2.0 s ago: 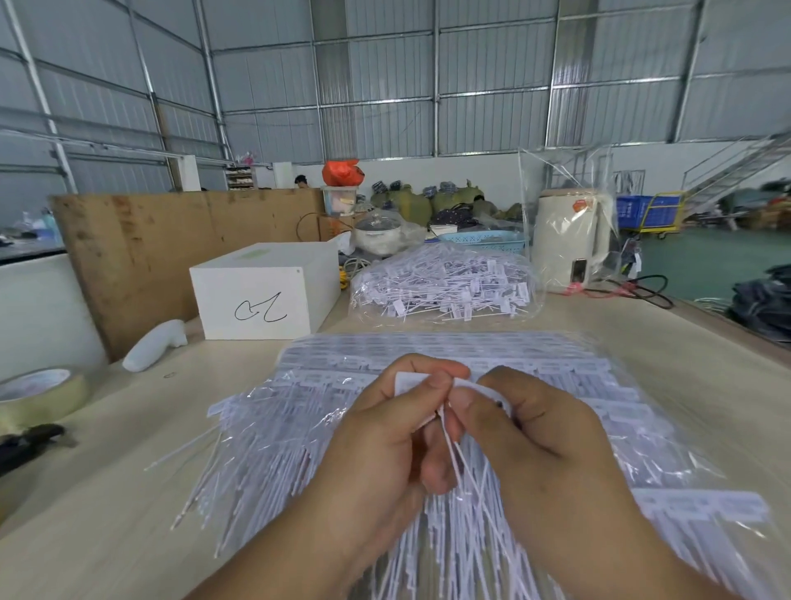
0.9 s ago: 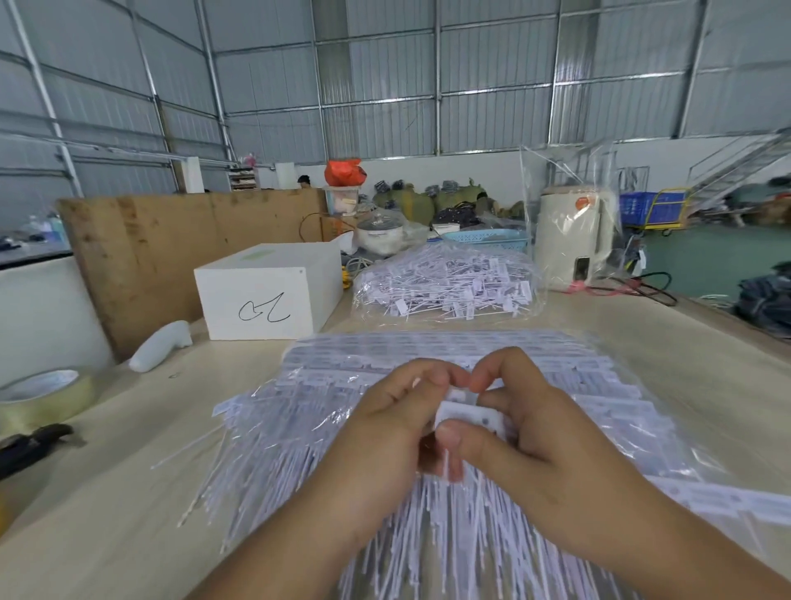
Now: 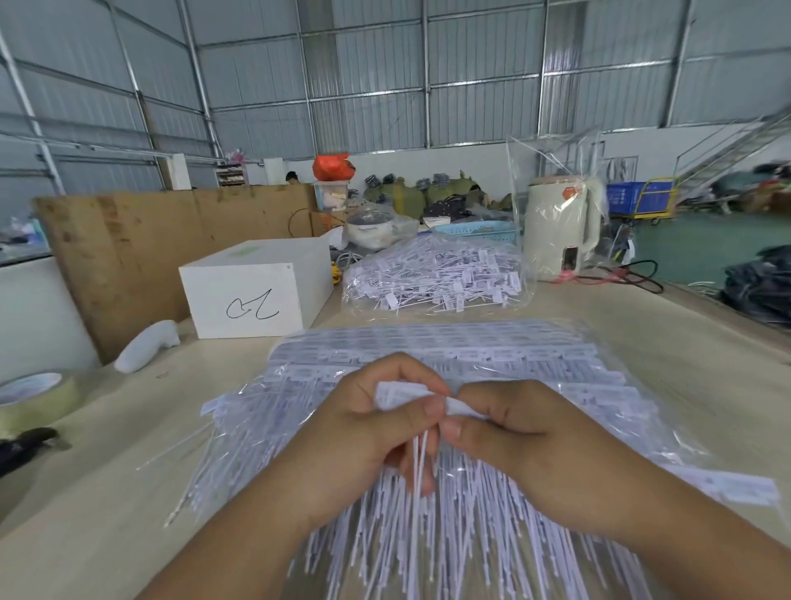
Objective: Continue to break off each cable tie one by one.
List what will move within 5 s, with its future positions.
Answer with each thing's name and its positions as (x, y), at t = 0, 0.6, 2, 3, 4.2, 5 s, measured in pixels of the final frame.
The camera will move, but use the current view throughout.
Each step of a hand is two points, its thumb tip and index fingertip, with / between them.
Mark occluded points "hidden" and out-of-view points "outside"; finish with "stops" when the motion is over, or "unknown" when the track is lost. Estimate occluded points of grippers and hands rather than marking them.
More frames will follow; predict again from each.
bunch of white cable ties: (423, 406) (418, 399) (389, 391) (415, 402) (425, 414) (428, 424)
left hand: (447, 404)/(447, 399) (440, 381)/(445, 365) (394, 356)/(397, 359) (438, 413)/(431, 384) (437, 379)/(449, 378) (393, 342)/(443, 369)
right hand: (437, 411)/(427, 445) (441, 405)/(444, 396) (485, 345)/(504, 383) (445, 414)/(478, 439) (427, 422)/(402, 401) (425, 430)/(405, 422)

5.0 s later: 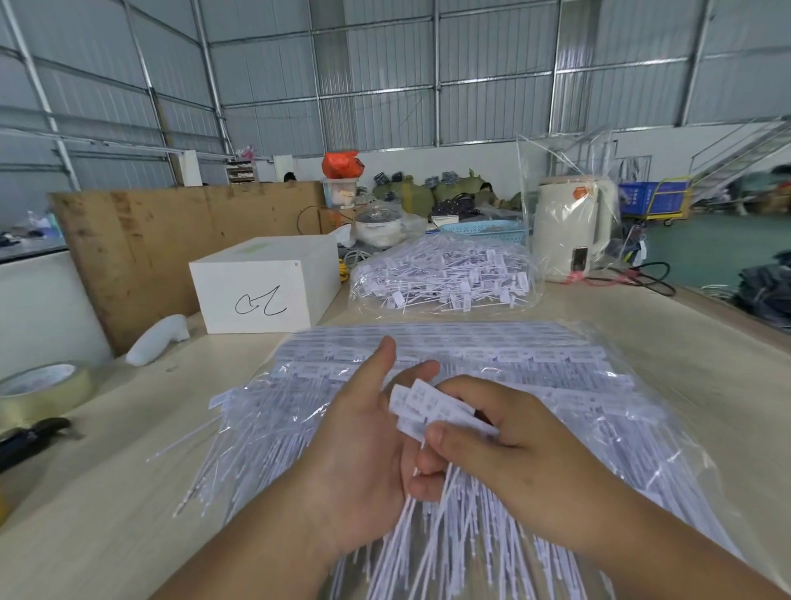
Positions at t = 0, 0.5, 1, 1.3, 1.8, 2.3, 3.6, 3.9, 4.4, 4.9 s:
bunch of white cable ties: (433, 423) (436, 430) (428, 417) (406, 417) (409, 399) (415, 398) (414, 418) (412, 404) (401, 418) (424, 425)
left hand: (400, 340)/(449, 368) (422, 352)/(461, 362) (484, 425)/(489, 409) (431, 383)/(453, 364) (446, 385)/(434, 363) (440, 370)/(442, 363) (452, 419)/(444, 407) (463, 395)/(440, 387) (386, 376)/(398, 408) (477, 416)/(466, 401)
right hand: (430, 429)/(410, 420) (424, 442)/(415, 426) (422, 438)/(404, 408) (424, 426)/(423, 383) (435, 412)/(430, 430) (435, 403)/(447, 373) (449, 435)/(462, 468) (455, 396)/(469, 453) (474, 360)/(487, 412) (435, 421)/(428, 391)

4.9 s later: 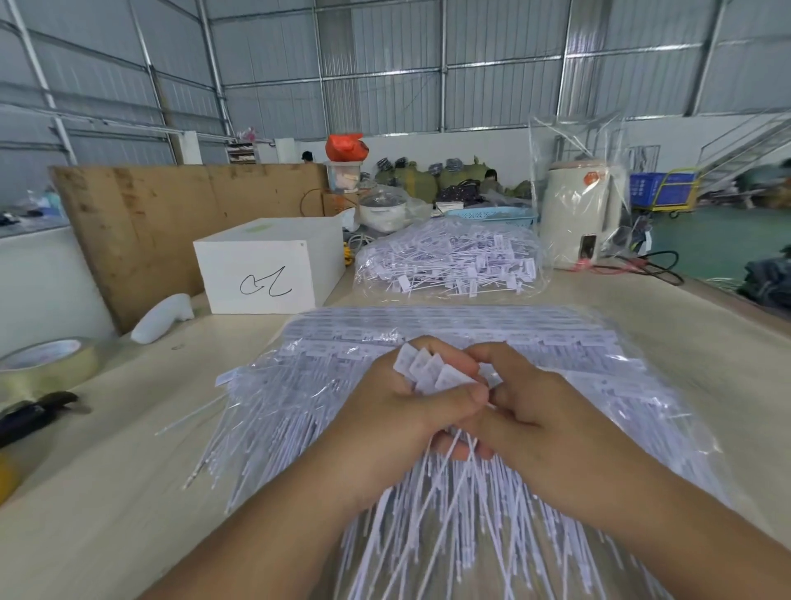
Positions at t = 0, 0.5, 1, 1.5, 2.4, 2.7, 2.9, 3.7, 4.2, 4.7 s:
bunch of white cable ties: (439, 402) (435, 392) (426, 375) (439, 364) (429, 378) (427, 370) (415, 363) (425, 368) (447, 373) (488, 349)
left hand: (493, 394)/(482, 379) (457, 374)/(458, 358) (453, 349)/(441, 345) (465, 343)/(458, 353) (467, 393)/(466, 370) (459, 355)/(452, 344) (449, 349)/(437, 334) (458, 348)/(437, 334) (478, 364)/(416, 284) (488, 378)/(446, 333)
right hand: (452, 397)/(443, 369) (468, 370)/(477, 410) (453, 376)/(449, 407) (446, 390)/(471, 371) (467, 385)/(489, 429) (479, 338)/(485, 392) (516, 314)/(519, 358) (421, 384)/(449, 329) (414, 456)/(397, 444) (443, 423)/(403, 395)

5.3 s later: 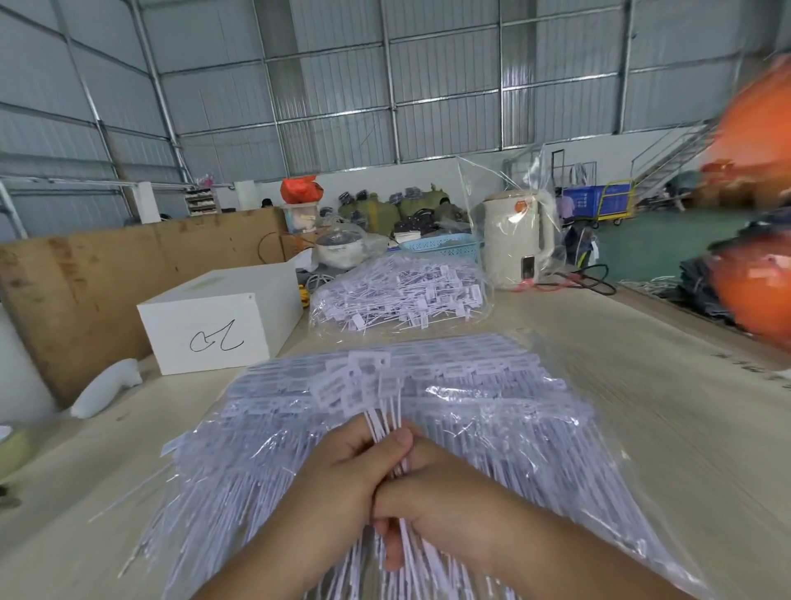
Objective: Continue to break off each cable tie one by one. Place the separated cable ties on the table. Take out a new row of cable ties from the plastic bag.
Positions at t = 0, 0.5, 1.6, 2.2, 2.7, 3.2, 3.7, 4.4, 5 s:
bunch of white cable ties: (377, 414) (296, 380) (188, 420) (172, 458) stops
row of white cable ties: hidden hidden hidden (381, 410) (414, 423) (418, 417) (383, 389) (401, 372) (409, 363)
clear plastic bag of cable tie rows: (420, 429) (420, 429) (420, 429) (413, 429) (426, 427) (430, 429) (427, 438) (433, 446) (409, 448)
left hand: (409, 433)/(421, 435) (327, 382)/(335, 408) (184, 427)/(184, 438) (374, 445)/(367, 399) (379, 415)/(388, 397) (411, 392)/(431, 373) (305, 432)/(309, 368) (322, 403)/(292, 405) (281, 373)/(297, 392)
right hand: (372, 515)/(353, 491) (338, 527)/(348, 520) (362, 511)/(377, 519) (402, 443)/(398, 390) (413, 427)/(386, 387) (401, 423)/(394, 413) (412, 403)/(412, 394) (419, 379)/(400, 340) (416, 374)/(428, 355)

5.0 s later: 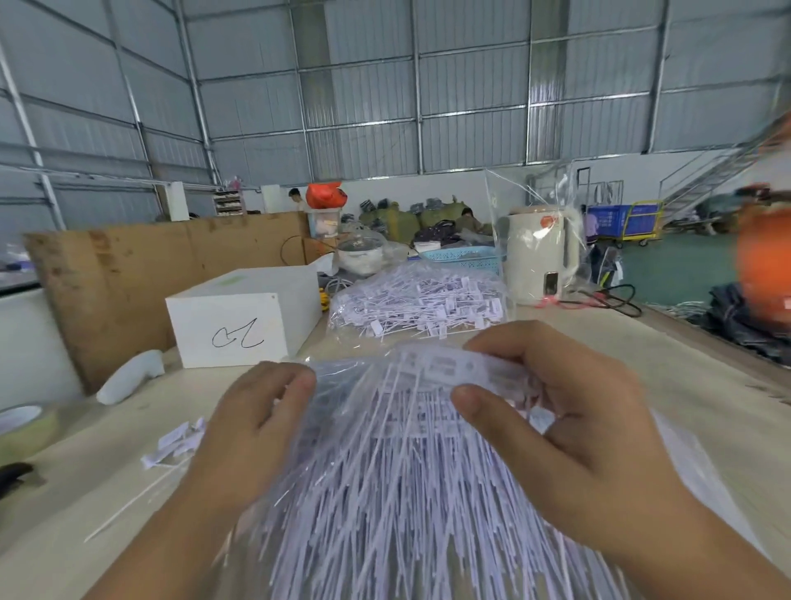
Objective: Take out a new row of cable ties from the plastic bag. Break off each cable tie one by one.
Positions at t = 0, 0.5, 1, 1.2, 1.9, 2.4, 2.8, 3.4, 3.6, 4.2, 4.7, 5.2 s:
row of white cable ties: (439, 371) (412, 376) (353, 389) (361, 386) (351, 390) (367, 366) (389, 427) (400, 414) (397, 401) (406, 413) (431, 379) (413, 406)
clear plastic bag of cable tie rows: (439, 458) (437, 447) (458, 447) stops
left hand: (305, 374)/(319, 394) (342, 393)/(363, 385) (311, 368)/(343, 384) (237, 339)/(323, 366) (220, 353)/(220, 364) (272, 344)/(276, 350) (384, 436)/(377, 421) (386, 394)/(381, 415) (380, 384)/(385, 405) (392, 397)/(422, 398) (405, 359)/(432, 362) (424, 422)/(425, 392)
right hand: (447, 384)/(459, 365) (489, 387)/(468, 353) (449, 399)/(454, 398) (462, 390)/(456, 384) (428, 427)/(440, 389) (487, 353)/(488, 363) (362, 444)/(359, 415) (396, 421)/(419, 456) (392, 397)/(399, 435) (394, 410)/(403, 457) (429, 386)/(431, 424) (403, 406)/(408, 443)

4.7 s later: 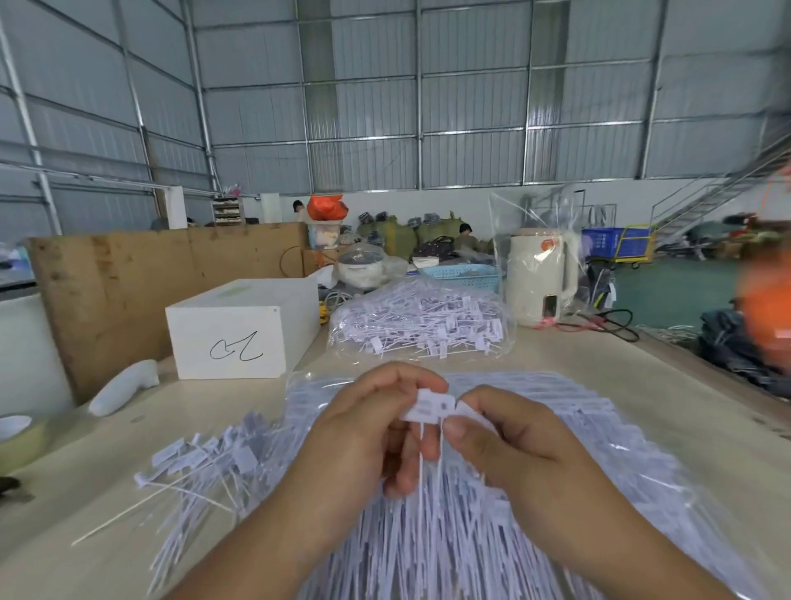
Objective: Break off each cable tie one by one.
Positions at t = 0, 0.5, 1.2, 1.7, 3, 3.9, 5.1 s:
row of white cable ties: (445, 411) (425, 437) (442, 472) (419, 461) (424, 489) (418, 469) (410, 468)
left hand: (419, 388)/(446, 393) (437, 454)/(437, 423) (421, 453)/(448, 463) (425, 439)/(429, 444) (420, 497)/(456, 475) (424, 474)/(443, 448) (404, 433)/(434, 422)
right hand: (445, 419)/(446, 458) (417, 437)/(421, 476) (415, 479)/(427, 375) (423, 468)/(441, 499) (410, 515)/(415, 400) (424, 485)/(436, 506) (405, 487)/(427, 448)

